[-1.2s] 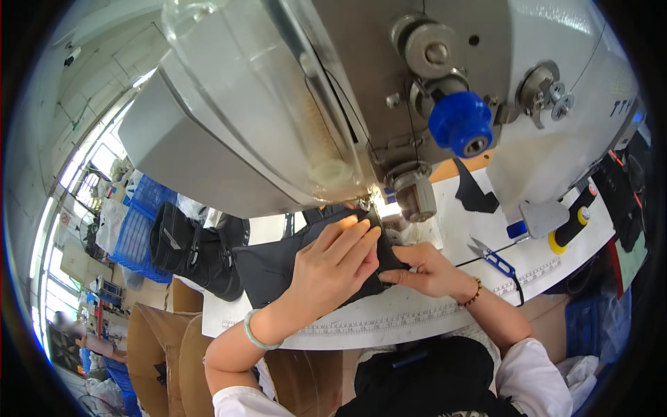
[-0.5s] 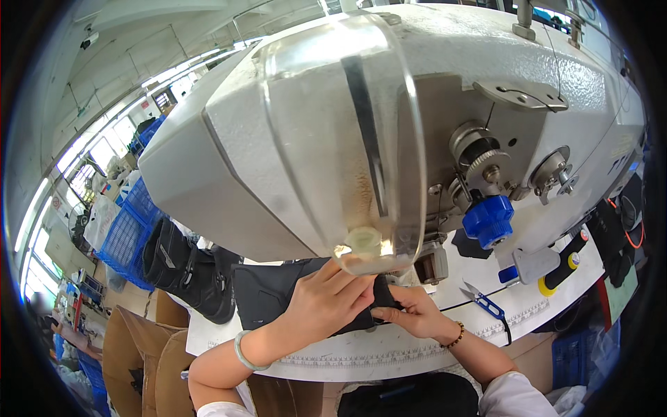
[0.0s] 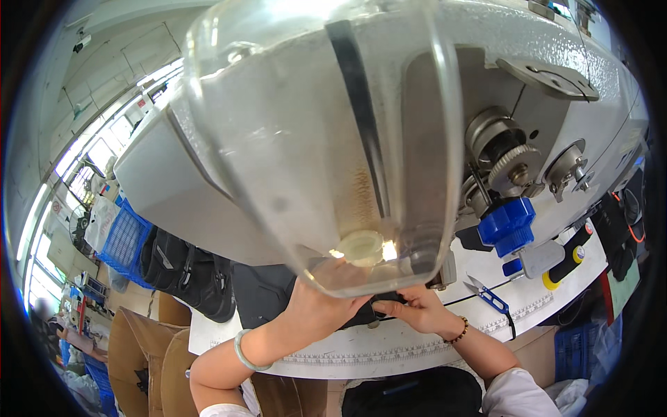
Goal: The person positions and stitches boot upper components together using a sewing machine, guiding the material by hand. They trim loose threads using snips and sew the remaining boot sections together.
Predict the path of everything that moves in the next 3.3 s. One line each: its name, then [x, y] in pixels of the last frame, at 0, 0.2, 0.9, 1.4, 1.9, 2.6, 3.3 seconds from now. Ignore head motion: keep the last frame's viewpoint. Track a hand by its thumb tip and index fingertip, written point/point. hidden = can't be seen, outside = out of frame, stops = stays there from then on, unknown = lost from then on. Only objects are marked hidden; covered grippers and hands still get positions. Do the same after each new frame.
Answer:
black boot upper: [302, 292] [303, 293] [314, 303] [317, 301] [314, 306] [363, 339] [363, 349]
left hand: [366, 289]/[368, 269] [357, 282]/[363, 265] [328, 231]/[337, 215] [340, 246]/[350, 236] [322, 225]/[339, 217] [373, 266]/[362, 250] [361, 318]/[351, 291]
right hand: [376, 308]/[366, 290] [375, 302]/[365, 285] [377, 299]/[372, 294] [379, 295]/[377, 291] [380, 296]/[375, 288] [408, 265]/[408, 258] [422, 268]/[408, 264]

